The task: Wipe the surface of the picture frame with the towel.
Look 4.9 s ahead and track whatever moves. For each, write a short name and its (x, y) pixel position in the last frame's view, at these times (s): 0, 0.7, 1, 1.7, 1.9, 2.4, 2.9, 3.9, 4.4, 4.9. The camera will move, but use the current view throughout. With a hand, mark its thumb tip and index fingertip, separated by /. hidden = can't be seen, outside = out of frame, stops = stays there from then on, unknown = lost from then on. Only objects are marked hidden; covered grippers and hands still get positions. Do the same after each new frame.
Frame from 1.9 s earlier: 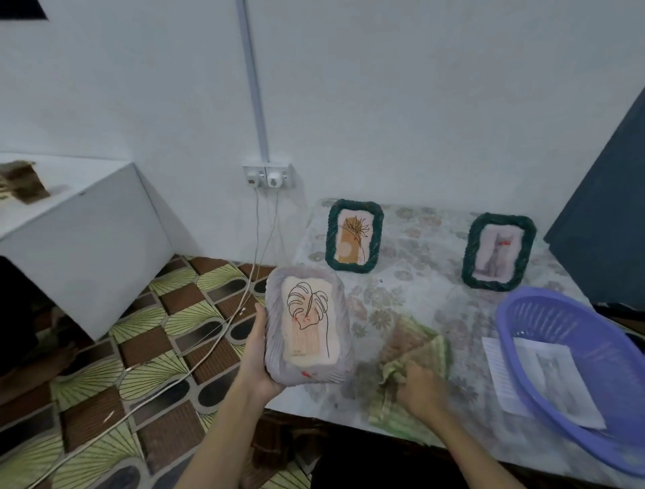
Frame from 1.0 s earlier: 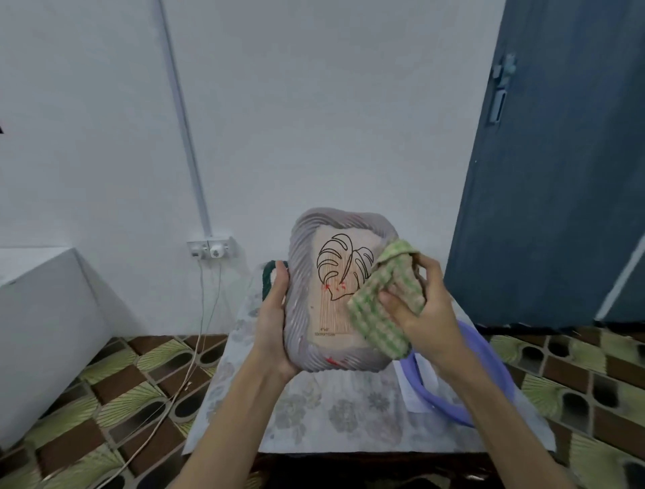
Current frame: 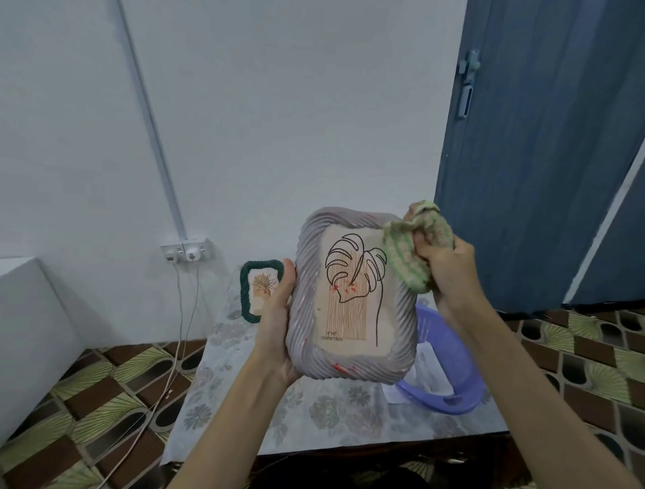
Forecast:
grey picture frame with leaf drawing: (354, 295) (347, 293) (351, 299) (361, 310) (349, 292) (347, 295) (341, 294) (343, 320) (337, 326) (339, 333)
green checked towel: (415, 245) (395, 267) (404, 263) (407, 255) (438, 259) (400, 278) (428, 253) (394, 258) (400, 273) (394, 276)
left hand: (292, 259)/(339, 266) (295, 262)/(335, 267) (304, 267)/(343, 278) (307, 265)/(351, 276) (294, 256)/(337, 261) (294, 256)/(336, 260) (287, 254)/(326, 265) (306, 263)/(340, 284) (310, 268)/(341, 292) (312, 272)/(340, 295)
right hand: (412, 233)/(411, 231) (383, 262)/(388, 250) (393, 255)/(397, 247) (406, 243)/(403, 248) (440, 240)/(438, 230) (394, 264)/(392, 267) (419, 239)/(419, 234) (377, 260)/(375, 248) (384, 273)/(378, 265) (374, 266)/(372, 263)

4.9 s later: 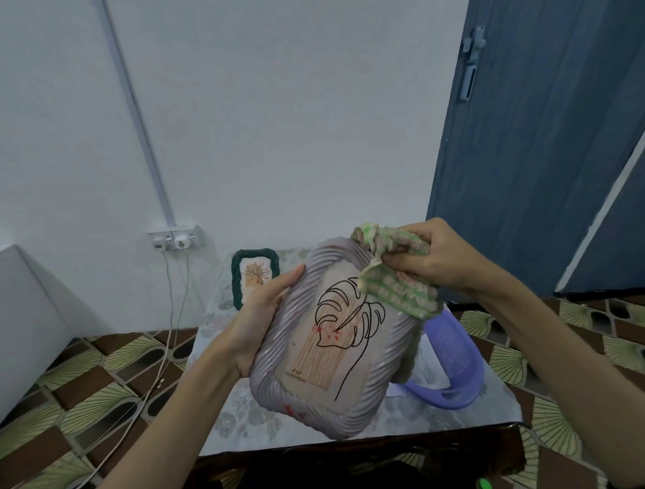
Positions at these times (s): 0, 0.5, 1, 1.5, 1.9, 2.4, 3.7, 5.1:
grey picture frame with leaf drawing: (337, 335) (334, 325) (331, 328) (335, 339) (334, 328) (333, 344) (320, 337) (327, 323)
green checked towel: (397, 272) (422, 228) (391, 267) (390, 257) (373, 243) (380, 250) (412, 202) (387, 252)
left hand: (307, 268)/(338, 293) (299, 262)/(332, 290) (304, 264)/(336, 287) (308, 268)/(338, 288) (309, 259)/(343, 283) (307, 269)/(337, 297) (297, 265)/(329, 292) (300, 251)/(334, 281)
right hand: (375, 260)/(374, 257) (429, 226)/(412, 189) (373, 282)/(363, 258) (369, 252)/(375, 263) (357, 258)/(344, 242) (354, 236)/(351, 246) (425, 158)/(412, 162) (382, 272)/(377, 260)

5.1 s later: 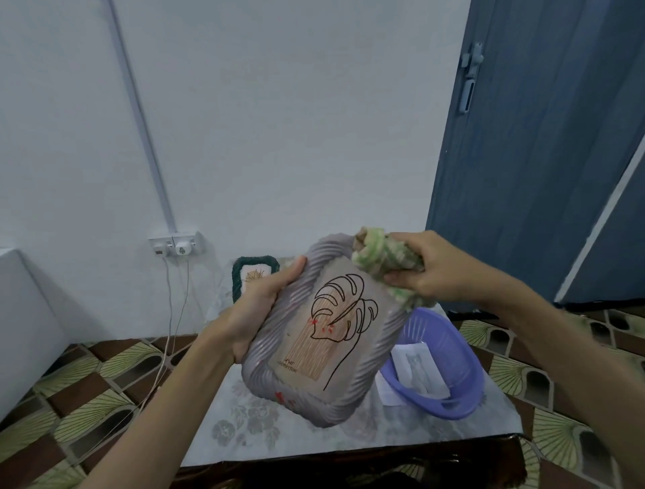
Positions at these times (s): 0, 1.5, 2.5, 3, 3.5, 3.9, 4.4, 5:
grey picture frame with leaf drawing: (329, 331) (331, 360) (319, 345) (311, 306) (318, 316) (309, 302) (312, 300) (313, 313)
green checked towel: (388, 261) (349, 257) (373, 248) (364, 271) (365, 275) (445, 228) (399, 292) (400, 306)
left hand: (303, 260)/(336, 289) (318, 279)/(348, 307) (313, 250)/(316, 266) (281, 229)/(295, 244) (289, 217)/(265, 259) (258, 214)/(239, 255) (258, 225)/(242, 267) (266, 231)/(244, 276)
right hand: (384, 281)/(379, 269) (322, 243)/(355, 261) (353, 230)/(345, 234) (355, 264)/(362, 265) (354, 272)/(360, 265) (452, 189)/(439, 196) (379, 281)/(382, 271) (378, 305)/(370, 285)

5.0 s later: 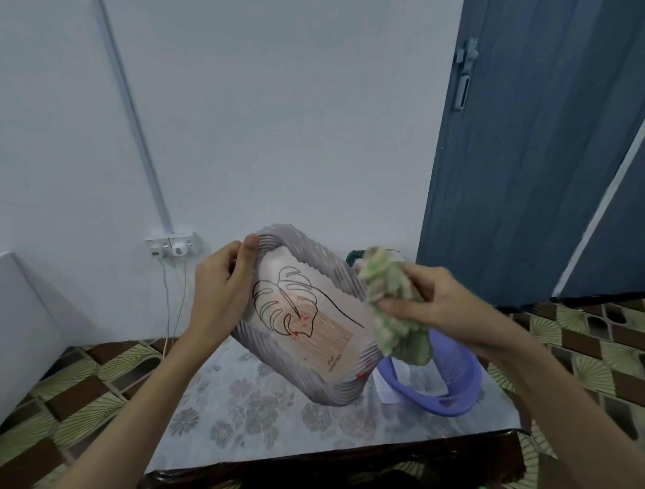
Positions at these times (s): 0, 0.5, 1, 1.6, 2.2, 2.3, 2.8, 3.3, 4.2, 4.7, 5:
grey picture frame with leaf drawing: (307, 314) (309, 331) (322, 338) (310, 303) (315, 304) (321, 309) (324, 311) (328, 315) (315, 288) (324, 292) (317, 292)
green checked towel: (395, 305) (390, 322) (365, 307) (416, 294) (402, 304) (407, 304) (422, 305) (408, 308) (400, 310) (416, 305) (443, 296)
left hand: (259, 231)/(237, 277) (272, 243)/(247, 281) (303, 244)/(265, 281) (260, 236)/(233, 273) (268, 236)/(240, 277) (272, 238)/(244, 279) (271, 244)/(246, 285) (293, 248)/(261, 284) (259, 234)/(272, 246) (268, 236)/(279, 250) (260, 239)/(274, 251)
right hand: (372, 304)/(365, 284) (367, 306)/(365, 302) (338, 308)/(342, 286) (405, 265)/(401, 261) (392, 285)/(394, 286) (404, 282)/(405, 292) (421, 277)/(414, 278) (394, 293)/(397, 287) (385, 294)/(383, 283) (408, 277)/(401, 277) (450, 275)/(435, 262)

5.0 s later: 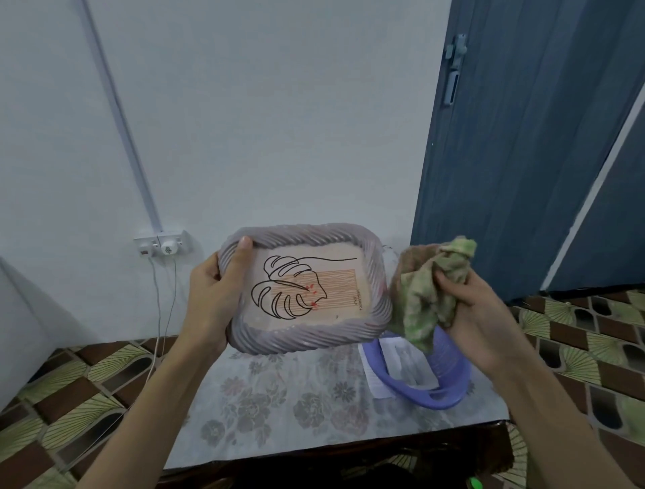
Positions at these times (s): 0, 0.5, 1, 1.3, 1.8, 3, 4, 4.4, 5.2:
grey picture frame with leaf drawing: (304, 288) (310, 291) (305, 283) (303, 289) (308, 289) (313, 302) (308, 291) (313, 297) (308, 300)
green checked towel: (429, 289) (401, 293) (394, 251) (365, 270) (385, 280) (401, 283) (413, 253) (401, 251) (404, 277)
left hand: (246, 236)/(261, 247) (252, 238)/(263, 258) (247, 233)/(258, 249) (245, 239)/(255, 253) (250, 239)/(262, 255) (263, 249)/(272, 266) (248, 243)/(260, 261) (254, 244)/(264, 258) (260, 251)/(263, 268)
right hand: (436, 269)/(422, 257) (391, 271)/(389, 265) (387, 254)/(391, 213) (360, 285)/(371, 252) (362, 280)/(358, 263) (377, 279)/(382, 276) (380, 253)/(378, 255) (377, 249)/(378, 257) (379, 254)/(370, 267)

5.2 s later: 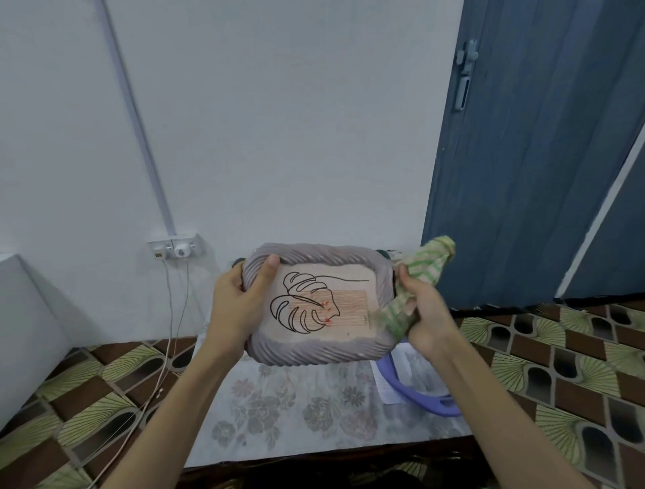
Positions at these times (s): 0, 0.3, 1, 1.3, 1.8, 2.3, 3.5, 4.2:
grey picture frame with leaf drawing: (319, 303) (318, 302) (316, 325) (321, 333) (324, 337) (333, 342) (293, 266) (293, 265)
green checked towel: (415, 282) (385, 277) (379, 270) (397, 249) (368, 260) (365, 247) (401, 271) (409, 289)
left hand: (273, 254)/(276, 272) (272, 251)/(274, 265) (291, 253)/(297, 264) (302, 255)/(297, 270) (313, 280)/(307, 275) (314, 300)/(314, 282) (249, 240)/(250, 236) (239, 226)/(245, 237)
right hand: (390, 259)/(380, 271) (365, 293)/(369, 269) (356, 291)/(362, 287) (362, 251)/(365, 254) (338, 264)/(338, 261) (335, 253)/(335, 253) (371, 263)/(370, 280) (394, 258)/(384, 260)

